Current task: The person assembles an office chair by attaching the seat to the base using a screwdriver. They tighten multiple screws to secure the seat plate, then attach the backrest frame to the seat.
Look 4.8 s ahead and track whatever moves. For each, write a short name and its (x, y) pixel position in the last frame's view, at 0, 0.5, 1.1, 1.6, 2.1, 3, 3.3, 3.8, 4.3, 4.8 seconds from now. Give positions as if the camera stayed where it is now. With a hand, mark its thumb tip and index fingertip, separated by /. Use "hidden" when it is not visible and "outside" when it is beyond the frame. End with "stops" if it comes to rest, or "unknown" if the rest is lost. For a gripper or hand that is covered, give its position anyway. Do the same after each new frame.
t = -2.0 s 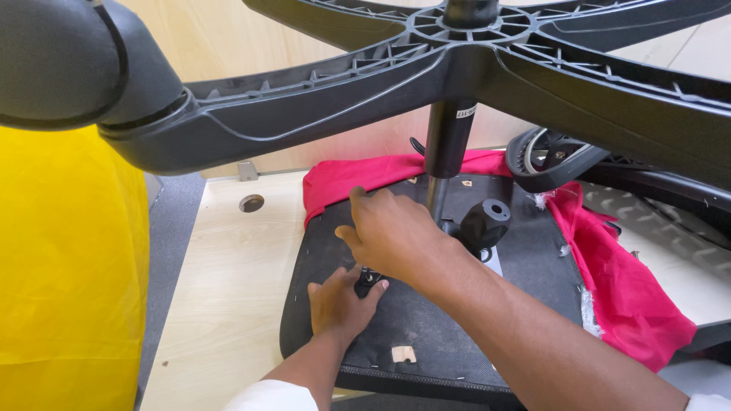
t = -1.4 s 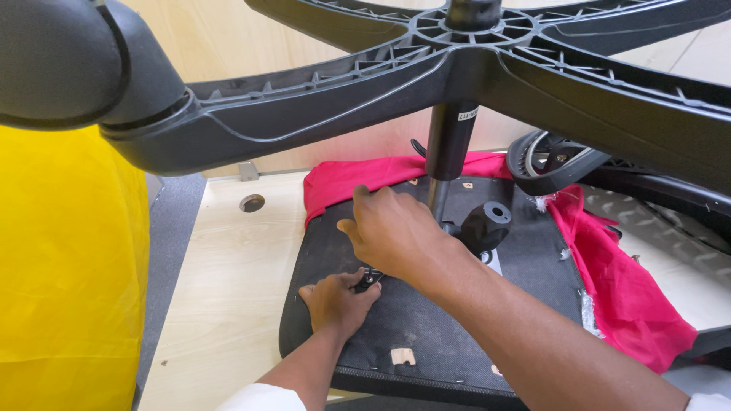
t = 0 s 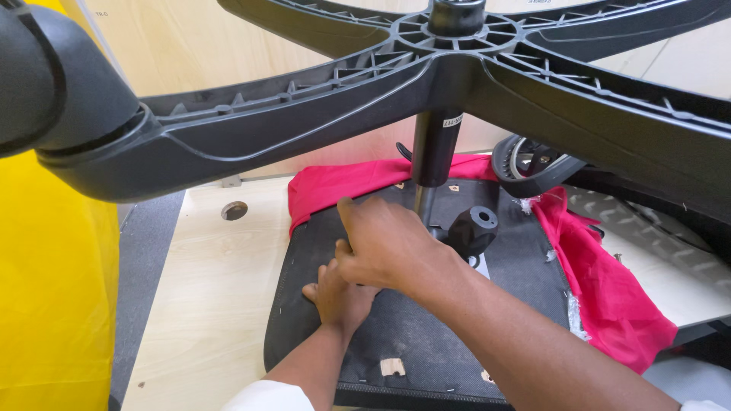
black-handled screwdriver: hidden hidden (363, 261) (361, 230) (365, 249) (363, 230) (362, 256) (362, 265) (363, 261) (364, 257)
left hand: (392, 280)/(357, 252) (375, 291)/(367, 279) (371, 295)/(355, 271) (361, 299)/(357, 268) (361, 293)/(360, 279) stops
right hand: (346, 250)/(360, 227) (354, 252)/(369, 236) (363, 240)/(371, 230) (360, 235)/(377, 215) (361, 216)/(387, 201) (365, 234)/(372, 221) (343, 233)/(374, 230) (359, 228)/(375, 211) (359, 232)/(370, 209) (353, 230)/(376, 210)

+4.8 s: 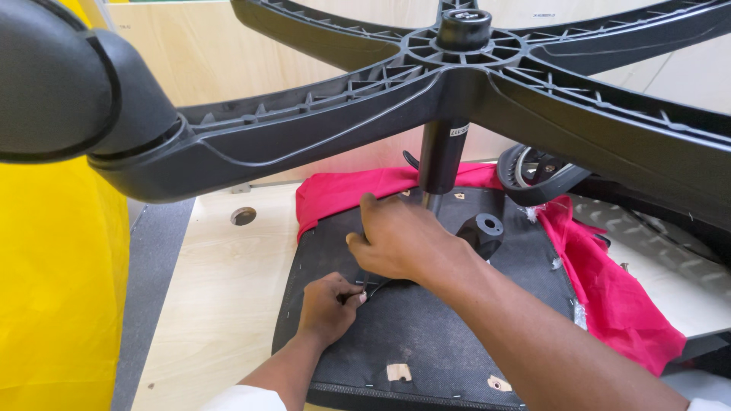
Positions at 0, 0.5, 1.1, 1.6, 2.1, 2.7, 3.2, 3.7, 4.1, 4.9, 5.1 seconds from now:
black-handled screwdriver: (368, 264) (369, 260) hidden hidden (363, 270) (367, 270) (366, 276) (424, 263) (438, 317) (430, 323) (430, 323)
left hand: (361, 297)/(364, 289) (361, 296)/(362, 290) (362, 297)/(362, 289) (362, 297)/(363, 289) (361, 297)/(361, 288) (362, 296)/(361, 289) (361, 297)/(360, 289) (358, 296)/(358, 289) (366, 312)/(359, 292) (366, 321)/(352, 295) (366, 320)/(351, 294)
right hand: (357, 237)/(379, 217) (359, 238)/(378, 228) (349, 253)/(359, 233) (363, 247)/(374, 233) (354, 251)/(373, 239) (361, 254)/(376, 240) (357, 235)/(376, 226) (432, 263)/(440, 251) (462, 340)/(461, 312) (447, 347)/(457, 332) (447, 345)/(459, 330)

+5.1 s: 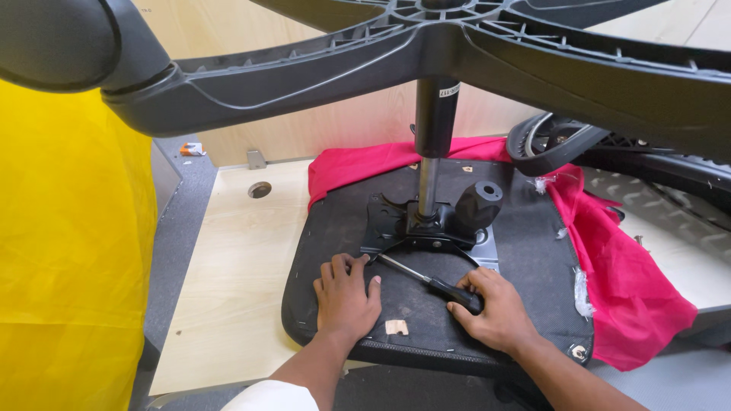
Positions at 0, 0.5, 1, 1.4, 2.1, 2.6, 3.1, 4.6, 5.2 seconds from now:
black-handled screwdriver: (437, 285) (439, 291) (445, 291) (450, 288) (470, 308) (469, 317) (466, 321) (470, 298) (462, 298)
small metal screw: hidden hidden hidden hidden hidden (636, 268) hidden (500, 268) (490, 269)
left hand: (376, 281)/(363, 258) (378, 285)/(368, 261) (383, 293)/(369, 268) (428, 300)/(411, 270) (463, 270)/(460, 275) (458, 278)/(457, 281) (456, 283)/(454, 288) (476, 293)/(475, 286) (461, 306)/(466, 291)
right hand: (453, 305)/(465, 293) (456, 312)/(464, 287) (465, 316)/(468, 283) (482, 322)/(482, 290) (636, 268)/(636, 262) (639, 270)/(634, 270) (639, 266)/(633, 261) (506, 265)/(515, 252) (492, 261)/(508, 255)

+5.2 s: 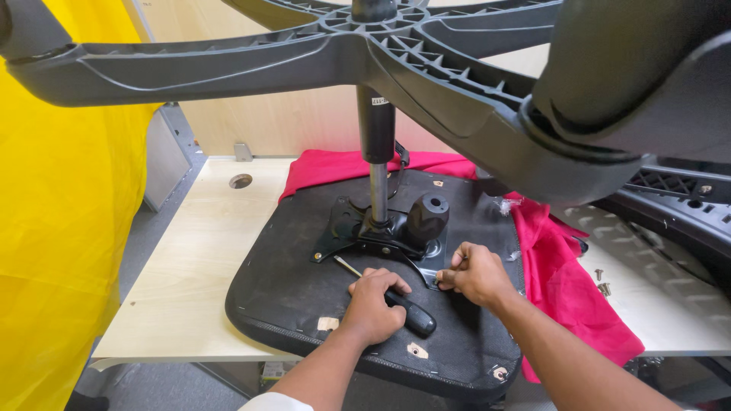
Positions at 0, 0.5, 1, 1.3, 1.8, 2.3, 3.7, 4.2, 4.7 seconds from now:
black-handled screwdriver: (400, 304) (406, 289) (476, 241) (471, 237) (469, 233) (462, 244) (482, 243) stops
left hand: (397, 311)/(405, 298) (409, 302)/(412, 283) (431, 287)/(430, 263) (441, 287)/(433, 271) (440, 284)/(437, 277) (437, 287)/(434, 283) (433, 279)/(434, 271) (432, 286)/(434, 275) (434, 286)/(435, 282)
right hand: (439, 273)/(454, 269) (424, 282)/(435, 277) (489, 237)/(493, 221) (484, 229)/(490, 215) (477, 221)/(484, 207) (463, 227)/(473, 217) (487, 226)/(502, 230) stops

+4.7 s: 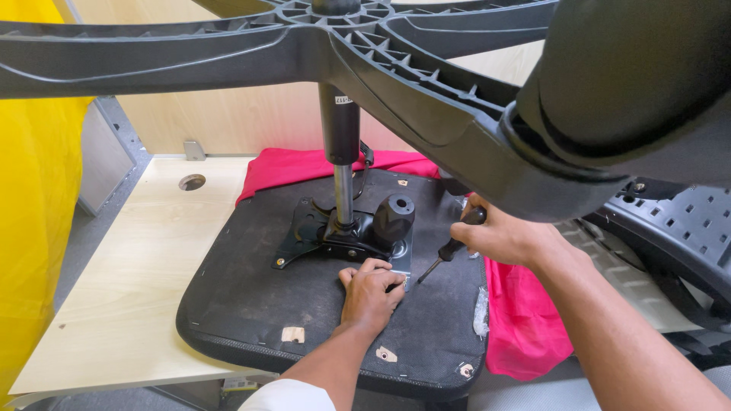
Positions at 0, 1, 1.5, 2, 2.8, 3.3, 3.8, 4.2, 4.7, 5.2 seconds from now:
black-handled screwdriver: (450, 248) (451, 255) (448, 250) (447, 252) (445, 255) (435, 253) (426, 251) (428, 251) stops
left hand: (403, 288)/(403, 284) (402, 283)/(401, 279) (408, 288)/(401, 283) (412, 292)/(409, 280) (414, 290)/(409, 281) (411, 287)/(409, 278) (411, 287)/(406, 274) (410, 290)/(409, 278) (408, 286)/(409, 272) (410, 287)/(406, 267)
right hand: (456, 231)/(469, 228) (463, 245)/(476, 239) (462, 238)/(471, 230) (463, 257)/(462, 236) (460, 259)/(455, 236) (437, 246)/(452, 227) (430, 259)/(433, 238) (421, 236)/(443, 226) (438, 238)/(456, 220) (436, 238)/(451, 230)

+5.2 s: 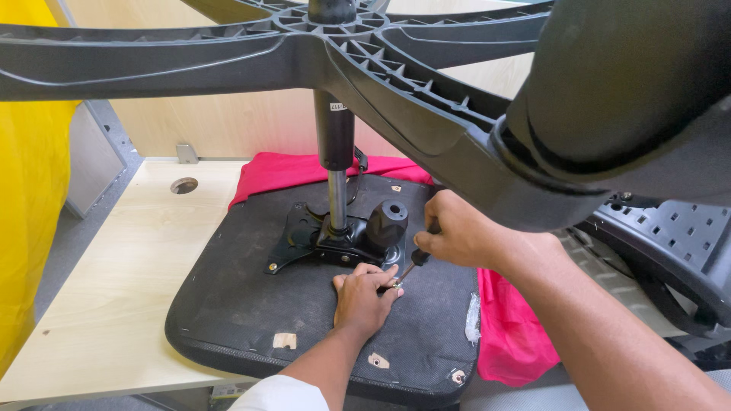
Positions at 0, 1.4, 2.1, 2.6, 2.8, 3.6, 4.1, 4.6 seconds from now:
black-handled screwdriver: (421, 255) (430, 260) (427, 263) (419, 299) (421, 323) (409, 332) (422, 347) (446, 290)
small metal screw: (396, 284) hidden (389, 277) (385, 278) (382, 277) hidden hidden hidden
left hand: (400, 292)/(397, 272) (383, 285)/(402, 264) (388, 275)/(388, 269) (385, 276)/(385, 268) (383, 276)/(382, 269) (385, 288)/(380, 277) (385, 287)/(383, 280) (386, 285)/(385, 280)
right hand: (425, 243)/(440, 236) (435, 259)/(441, 242) (443, 267)/(441, 247) (424, 310)/(439, 297) (430, 341)/(432, 323) (412, 370)/(419, 326) (426, 370)/(430, 329) (460, 294)/(474, 281)

